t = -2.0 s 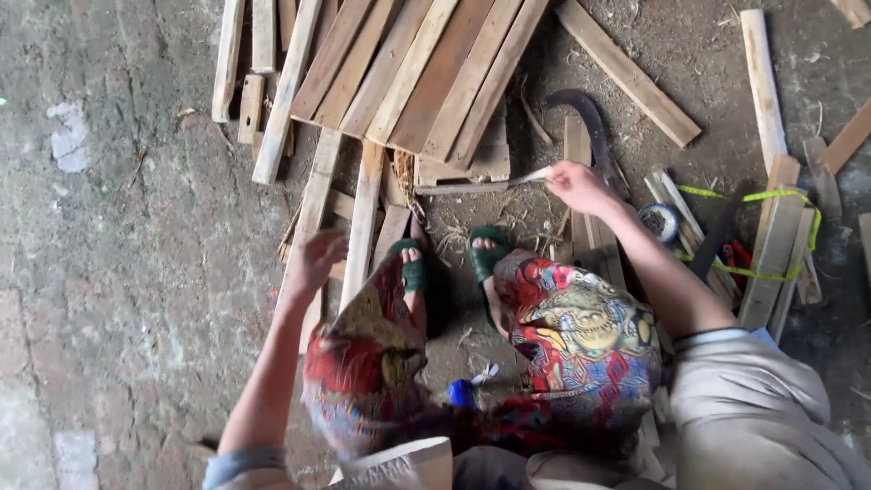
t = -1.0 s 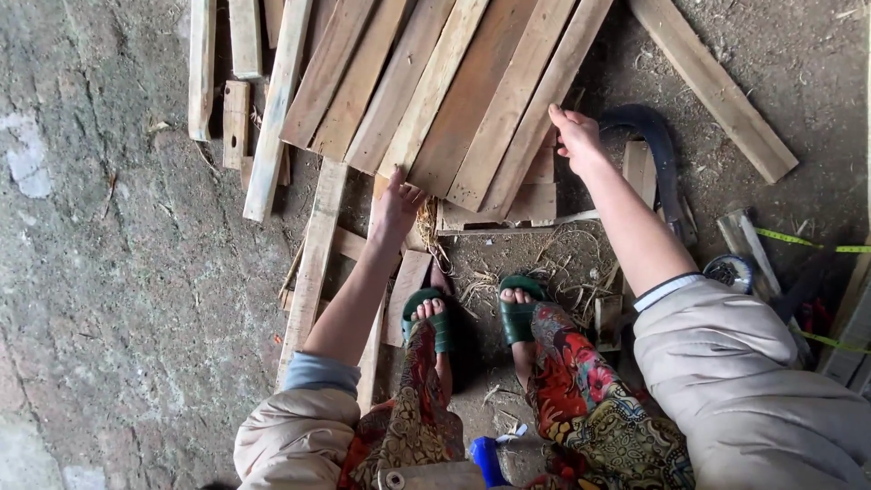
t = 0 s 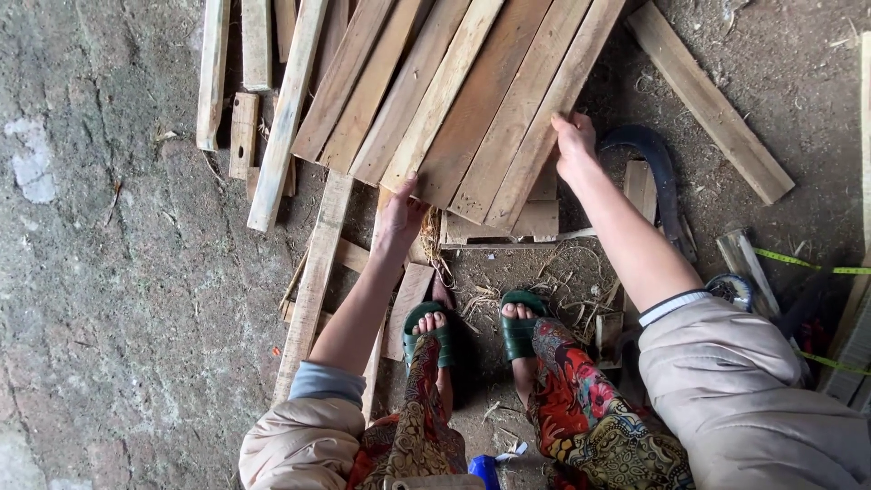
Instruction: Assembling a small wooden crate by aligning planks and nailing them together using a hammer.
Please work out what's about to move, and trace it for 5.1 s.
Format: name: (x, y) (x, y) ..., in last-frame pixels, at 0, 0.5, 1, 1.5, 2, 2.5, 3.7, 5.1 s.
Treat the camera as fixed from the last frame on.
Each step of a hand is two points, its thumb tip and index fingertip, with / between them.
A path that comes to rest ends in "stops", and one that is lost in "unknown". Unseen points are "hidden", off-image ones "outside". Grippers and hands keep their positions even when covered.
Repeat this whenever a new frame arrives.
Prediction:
panel of joined wooden planks: (438, 93) (435, 89) (439, 92) (436, 89) (438, 90) (442, 95) (446, 126) (455, 111)
long brown wooden plank: (558, 106) (567, 100) (598, 105) (718, 136) (824, 235) (809, 224) stops
left hand: (410, 175)/(409, 177) (399, 169)/(412, 175) (402, 173)/(410, 176) (401, 172)/(410, 176) (401, 171)/(415, 175) (406, 167)/(418, 168) (387, 222)/(387, 219) (440, 180)/(450, 178)
right hand: (554, 114)/(565, 114) (561, 114)/(568, 115) (591, 117)/(587, 128) (687, 166)/(687, 180) (797, 290)/(784, 306) (771, 231)/(788, 228) (573, 108)/(530, 116) (542, 117)/(573, 87)

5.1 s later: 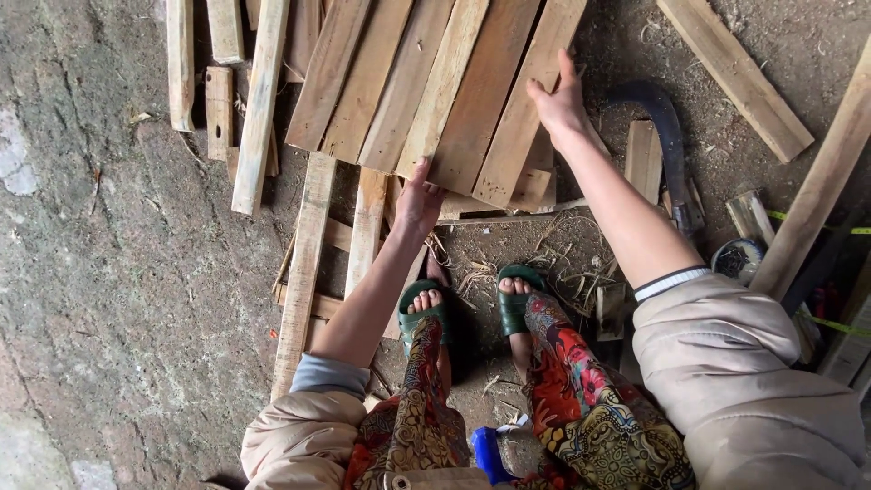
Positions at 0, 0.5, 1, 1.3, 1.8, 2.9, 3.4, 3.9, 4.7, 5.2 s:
left hand: (422, 160)/(434, 157) (426, 163)/(433, 181) (438, 165)/(434, 181) (437, 163)/(435, 178) (452, 195)/(443, 185) (472, 208)/(473, 177) (476, 214)/(480, 180) (473, 202)/(472, 181) (485, 192)/(482, 177) (489, 192)/(488, 175)
right hand: (529, 85)/(562, 48) (493, 175)/(524, 126) (482, 195)/(512, 143) (483, 191)/(512, 138) (489, 200)/(512, 138) (505, 197)/(512, 144) stops

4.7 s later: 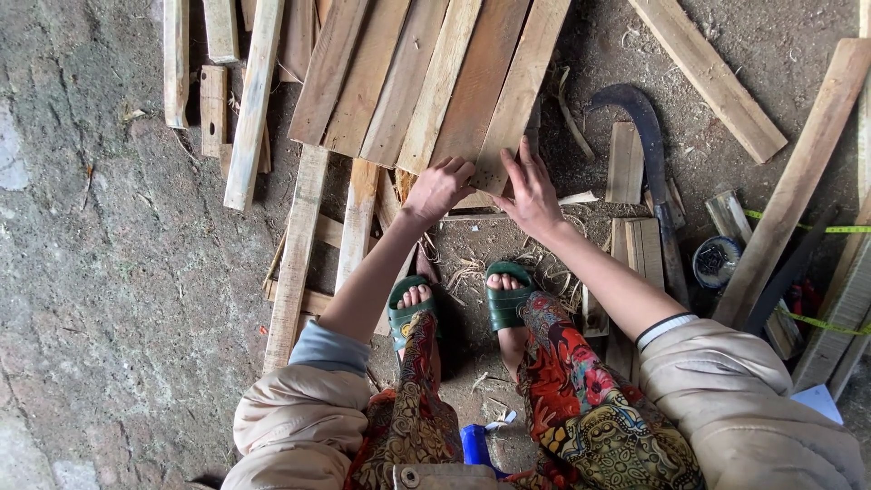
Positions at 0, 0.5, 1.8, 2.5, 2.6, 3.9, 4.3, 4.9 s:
right hand: (489, 194)/(500, 149) (494, 192)/(502, 145) (511, 98)/(538, 84) (514, 101)/(538, 82) (514, 102)/(537, 82) (491, 142)/(529, 103) (503, 136)/(532, 109) (509, 137)/(520, 146)

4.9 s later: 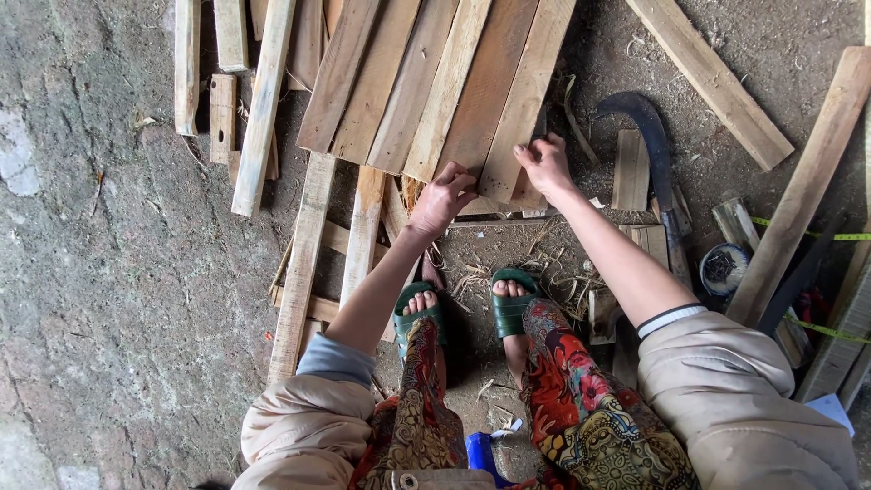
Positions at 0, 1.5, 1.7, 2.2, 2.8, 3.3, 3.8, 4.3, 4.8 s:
claw hammer with dark handle: hidden hidden hidden hidden (652, 339) (667, 340) (659, 352) (612, 282) (545, 210)
left hand: (476, 198)/(476, 184) (478, 195)/(480, 178) (477, 195)/(479, 177) (470, 209)/(486, 176) (469, 208)/(479, 172) (464, 211)/(478, 173) (463, 215)/(483, 174) stops
right hand: (512, 154)/(523, 162) (509, 146)/(525, 144) (505, 160)/(531, 139) (506, 157)/(529, 137) (671, 245)/(675, 241) (636, 300)/(672, 295) (641, 337)/(658, 333) (585, 260)/(597, 247) (524, 202)/(530, 189)

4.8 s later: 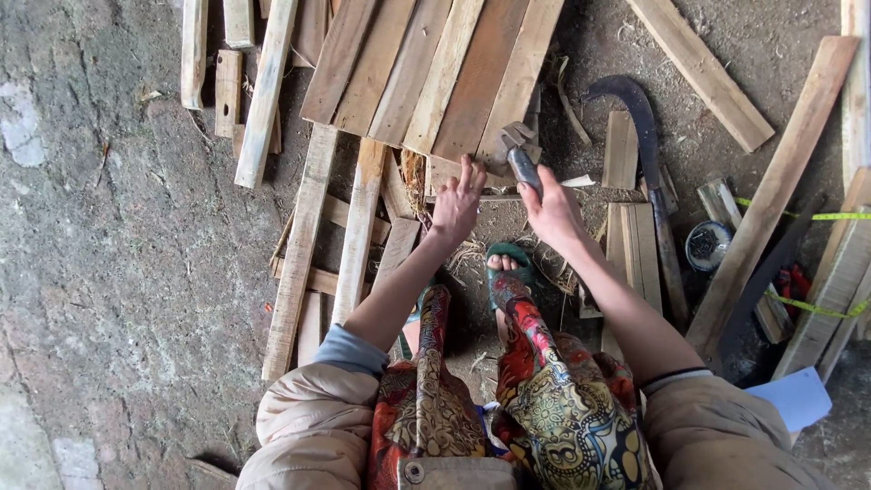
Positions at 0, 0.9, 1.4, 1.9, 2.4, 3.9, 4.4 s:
claw hammer with dark handle: (540, 195) (533, 189) (530, 189) (530, 183) (528, 183) (649, 367) (618, 311)
left hand: (460, 206)/(481, 166) (464, 208)/(480, 168) (464, 202)/(479, 160) (470, 185)/(482, 157) (473, 177)/(482, 156) (469, 184)/(481, 154) (468, 187)/(485, 153)
right hand: (519, 187)/(525, 174) (512, 184)/(521, 168) (511, 185)/(522, 174) (513, 182)/(524, 174) (514, 184)/(525, 168) (618, 350)/(635, 335) (661, 258)/(671, 248)

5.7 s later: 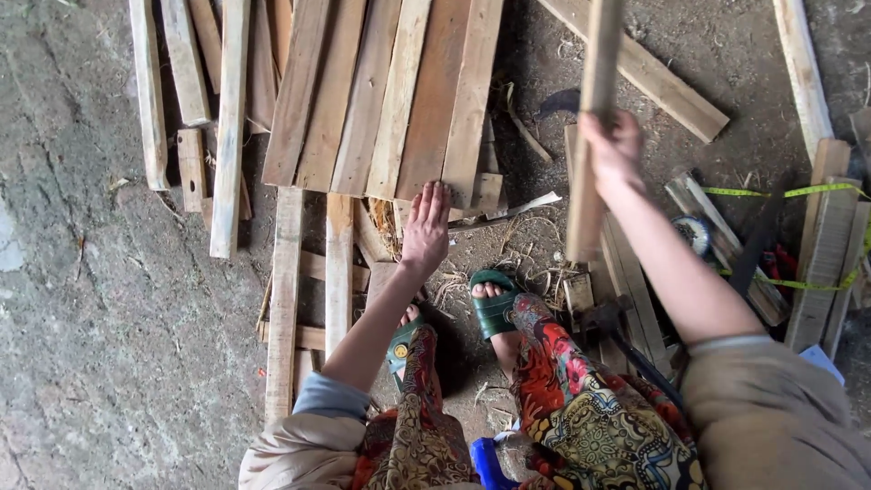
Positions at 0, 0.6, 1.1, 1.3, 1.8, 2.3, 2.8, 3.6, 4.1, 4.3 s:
long brown wooden plank: (596, 102) (532, 88) (553, 86) (563, 82) (523, 95) (517, 98) (515, 97) (513, 96) (511, 97) (511, 103)
left hand: (439, 227)/(447, 188) (437, 227)/(451, 186) (437, 226)/(450, 185) (436, 226)/(449, 185) (439, 226)/(450, 186) (440, 228)/(449, 186) (480, 221)/(452, 188) (475, 216)/(453, 190) stops
right hand: (582, 115)/(595, 111) (516, 94)/(534, 96) (556, 67)/(542, 80) (571, 62)/(548, 72) (509, 99)/(523, 101) (499, 107)/(520, 104) (497, 110)/(521, 104) (494, 106)/(518, 100) (489, 107)/(515, 97) (490, 117)/(521, 102)

